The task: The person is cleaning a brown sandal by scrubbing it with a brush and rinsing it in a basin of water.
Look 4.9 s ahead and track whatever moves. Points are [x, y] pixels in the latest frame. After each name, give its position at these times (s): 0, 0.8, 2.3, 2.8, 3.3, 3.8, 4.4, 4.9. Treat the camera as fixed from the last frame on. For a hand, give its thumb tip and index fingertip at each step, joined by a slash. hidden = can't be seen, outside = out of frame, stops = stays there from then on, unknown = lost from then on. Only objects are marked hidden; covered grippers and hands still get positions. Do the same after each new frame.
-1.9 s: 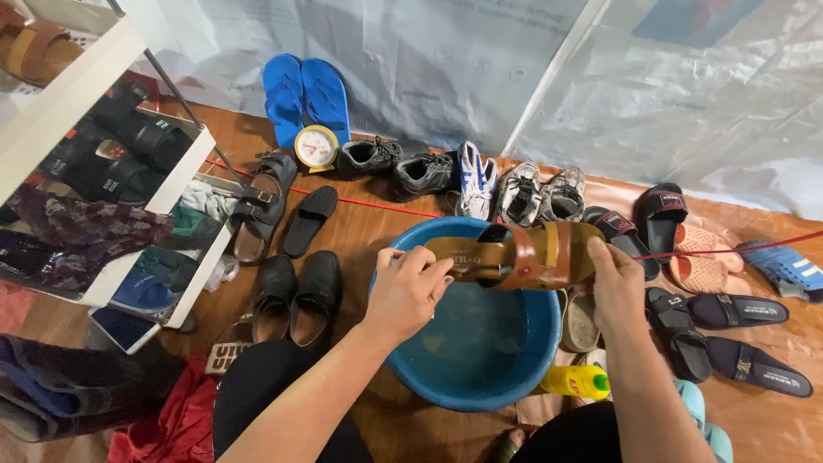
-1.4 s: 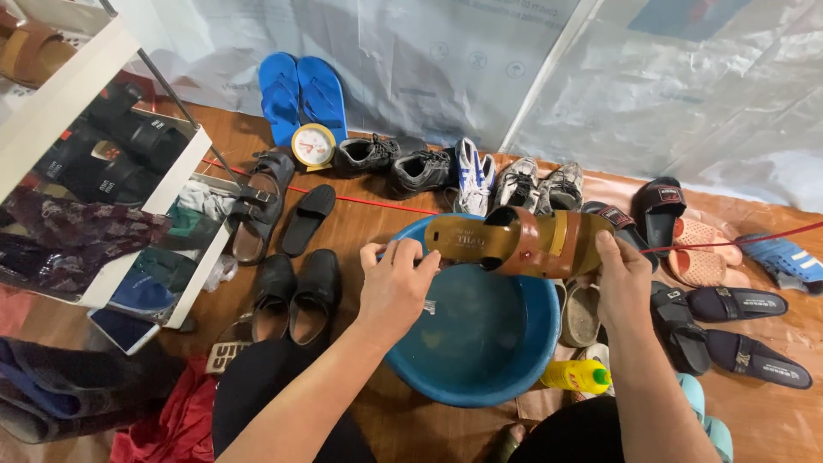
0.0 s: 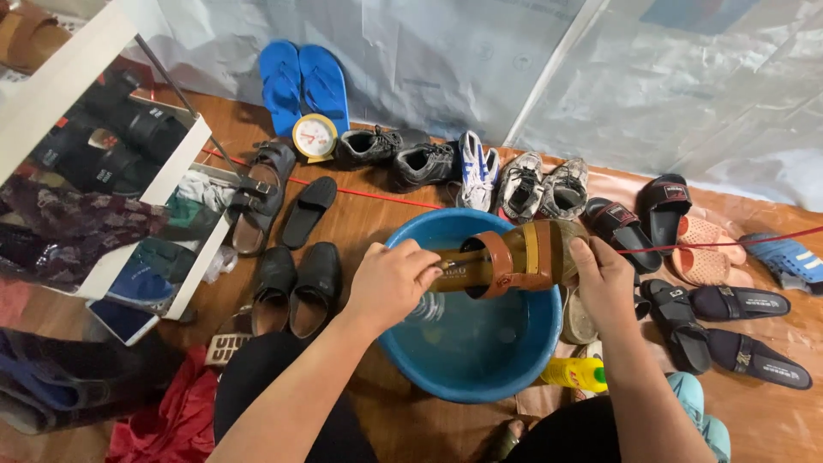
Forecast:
brown strap sandal: [504, 260] [502, 261] [528, 238] [514, 250] [510, 254] [506, 259] [506, 258] [503, 265]
dark toothbrush: [446, 265] [436, 266] [453, 251] [452, 244] [447, 247] [444, 246] [442, 244] [437, 259]
left hand: [437, 266]/[436, 262] [420, 262]/[408, 289] [425, 255]/[421, 268] [433, 254]/[425, 250] [433, 254]/[427, 248] [434, 253]/[424, 245] [429, 248]/[424, 240] [424, 260]/[415, 269]
right hand: [575, 241]/[572, 264] [574, 245]/[570, 259] [612, 231]/[603, 239] [596, 232]/[590, 242] [592, 233]/[584, 242] [578, 235]/[576, 240] [582, 236]/[577, 241] [576, 242]/[573, 246]

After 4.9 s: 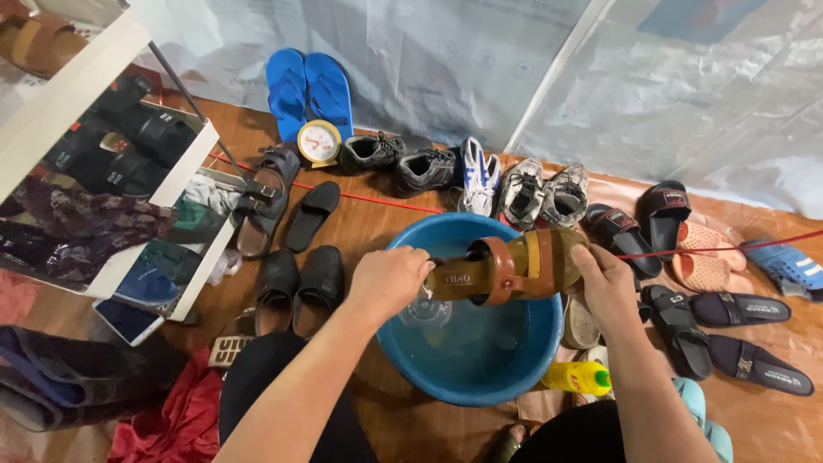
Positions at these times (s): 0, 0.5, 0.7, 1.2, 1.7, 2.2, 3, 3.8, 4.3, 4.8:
brown strap sandal: [504, 269] [520, 249] [515, 257] [508, 264] [514, 259] [514, 266] [517, 256] [506, 267] [504, 263] [515, 261]
dark toothbrush: [440, 262] [460, 256] [458, 260] [453, 257] [470, 279] [473, 300] [449, 281] [442, 257] [444, 257] [466, 287]
left hand: [427, 263]/[418, 272] [440, 264]/[436, 258] [436, 261]/[431, 259] [443, 259]/[435, 254] [456, 294]/[454, 283] [458, 302]/[447, 316] [436, 286]/[430, 286] [432, 261]/[427, 254] [432, 267]/[425, 259] [456, 285]/[441, 288]
right hand: [576, 246]/[573, 251] [598, 239]/[592, 246] [593, 240]/[587, 245] [576, 241]/[570, 259] [587, 239]/[579, 261] [591, 243]/[584, 264] [597, 239]/[587, 261] [583, 244]/[578, 270] [581, 246]/[577, 260] [593, 238]/[585, 250]

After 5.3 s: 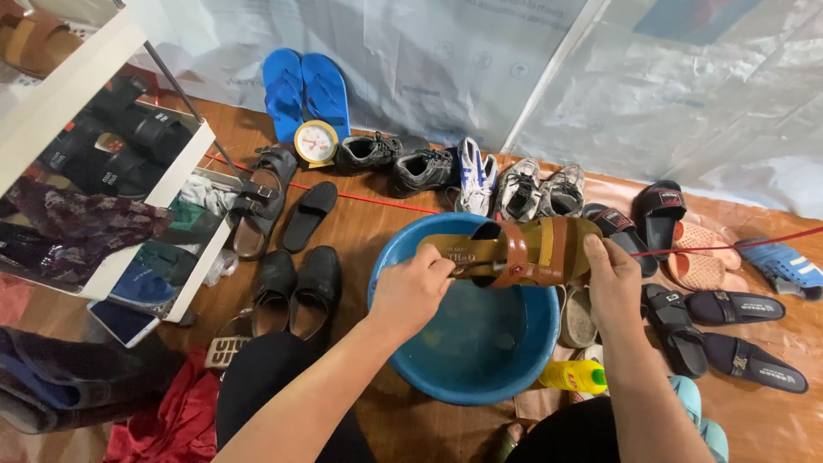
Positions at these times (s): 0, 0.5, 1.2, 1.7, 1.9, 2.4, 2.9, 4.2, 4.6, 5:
brown strap sandal: [511, 252] [509, 264] [518, 246] [526, 242] [563, 235] [583, 247] [575, 241] [554, 258] [557, 258] [551, 260]
dark toothbrush: [464, 266] [458, 293] [461, 268] [462, 268] [448, 302] [450, 314] [465, 271] [469, 280] [458, 266] [453, 266]
left hand: [448, 273]/[440, 278] [444, 296]/[430, 303] [443, 277]/[443, 270] [446, 293]/[447, 271] [436, 322]/[432, 319] [435, 310]/[431, 316] [457, 284]/[451, 275] [471, 296]/[466, 281] [455, 291]/[453, 278] [451, 287]/[449, 274]
right hand: [592, 232]/[581, 260] [590, 236]/[582, 252] [599, 234]/[589, 243] [607, 239]/[599, 248] [641, 245]/[649, 279] [668, 260]/[652, 272] [660, 253]/[643, 268] [634, 258]/[623, 279] stops

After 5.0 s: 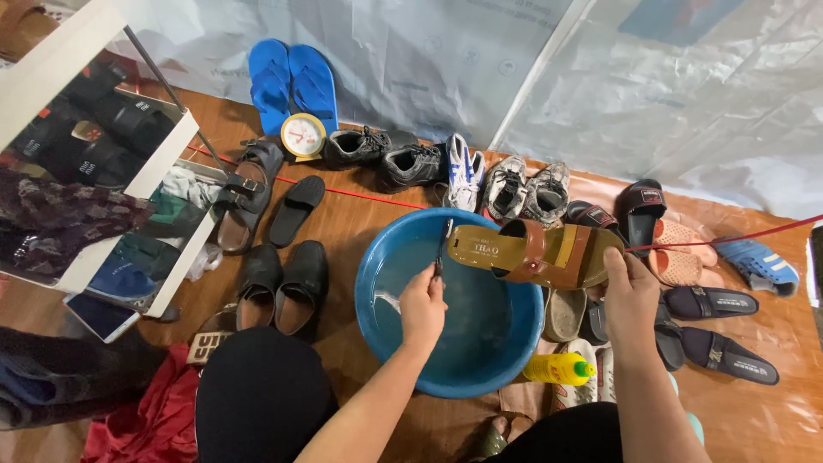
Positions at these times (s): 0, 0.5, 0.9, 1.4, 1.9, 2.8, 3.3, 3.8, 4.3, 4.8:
brown strap sandal: [535, 252] [542, 250] [543, 249] [541, 245] [531, 250] [496, 278] [501, 275] [505, 271] [532, 251] [490, 252]
dark toothbrush: [440, 257] [433, 294] [438, 319] [469, 280] [474, 279] [471, 280] [468, 284] [464, 271] [460, 259] [494, 294]
left hand: [437, 277]/[436, 266] [420, 312]/[424, 310] [422, 327]/[420, 335] [463, 287]/[465, 277] [467, 292]/[466, 281] [475, 299]/[471, 293] [468, 293]/[463, 289] [475, 298]/[472, 301] [443, 274]/[441, 277] [488, 302]/[484, 304]
right hand: [614, 252]/[605, 266] [620, 251]/[610, 266] [623, 252]/[612, 265] [620, 250]/[608, 261] [606, 249]/[597, 266] [557, 262]/[555, 272] [568, 258]/[565, 266] [576, 257]/[572, 261] [603, 251]/[596, 262] [548, 260]/[550, 262]

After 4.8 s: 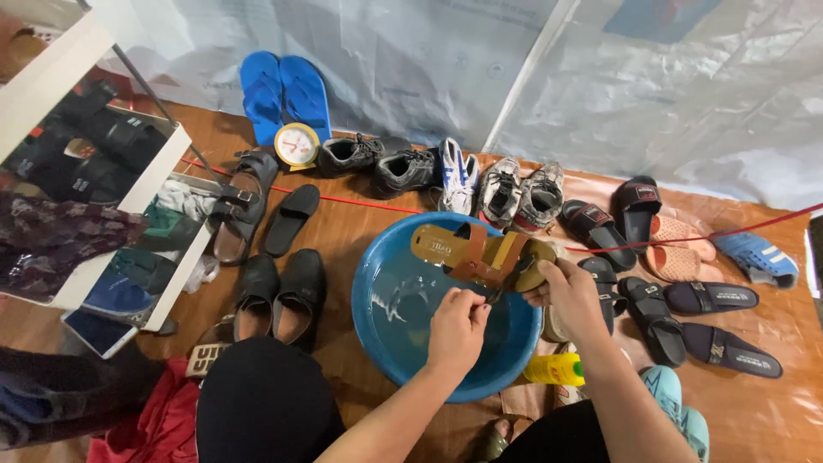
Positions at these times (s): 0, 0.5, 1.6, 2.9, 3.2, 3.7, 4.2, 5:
brown strap sandal: [485, 255] [474, 249] [512, 247] [492, 250] [512, 239] [483, 259] [472, 269] [498, 248]
dark toothbrush: [490, 297] [482, 290] [443, 336] [501, 304] [484, 321] [477, 299] stops
left hand: [484, 305]/[481, 308] [479, 300]/[473, 303] [430, 350]/[429, 350] [487, 330]/[486, 329] [476, 338]/[479, 334] [468, 306]/[473, 302] [466, 305]/[470, 302] [463, 322]/[466, 319]
right hand: [543, 261]/[545, 263] [529, 261]/[519, 271] [570, 251]/[566, 253] [548, 257]/[543, 254] [572, 248]/[558, 249] [547, 255]/[545, 257] [529, 261]/[523, 269] [558, 256]/[544, 263]

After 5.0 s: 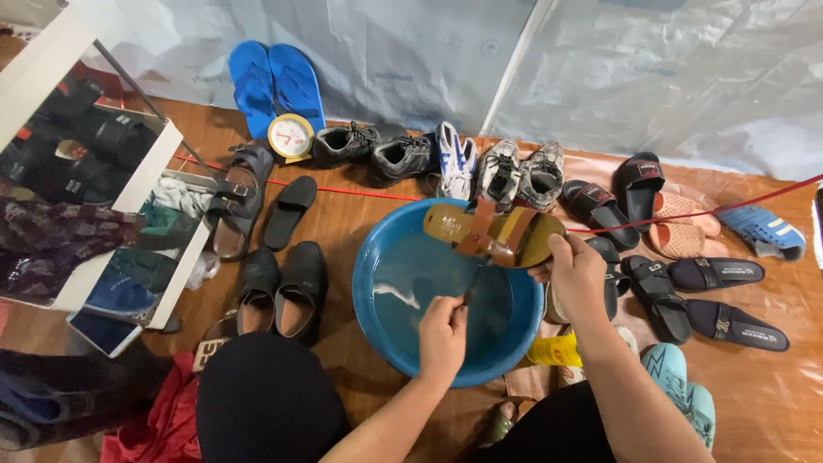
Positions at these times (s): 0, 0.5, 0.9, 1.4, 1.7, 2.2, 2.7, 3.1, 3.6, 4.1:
brown strap sandal: [495, 233] [505, 223] [505, 234] [513, 224] [502, 237] [513, 243] [522, 237] [509, 236] stops
dark toothbrush: [472, 287] [459, 280] [450, 263] [417, 235] [452, 254] [437, 256] [423, 257] [450, 251] [436, 250] [423, 253]
left hand: [463, 309]/[466, 306] [447, 303]/[448, 298] [436, 270]/[439, 268] [398, 252]/[400, 248] [435, 271]/[438, 268] [415, 318]/[407, 313] [409, 276]/[404, 279] [437, 274]/[434, 274] [429, 270]/[424, 269] [419, 270]/[416, 274]
right hand: [557, 238]/[543, 247] [569, 230]/[560, 235] [576, 231]/[572, 232] [584, 232]/[574, 234] [570, 234]/[562, 237] [576, 234]/[566, 244] [590, 235]/[578, 248] stops

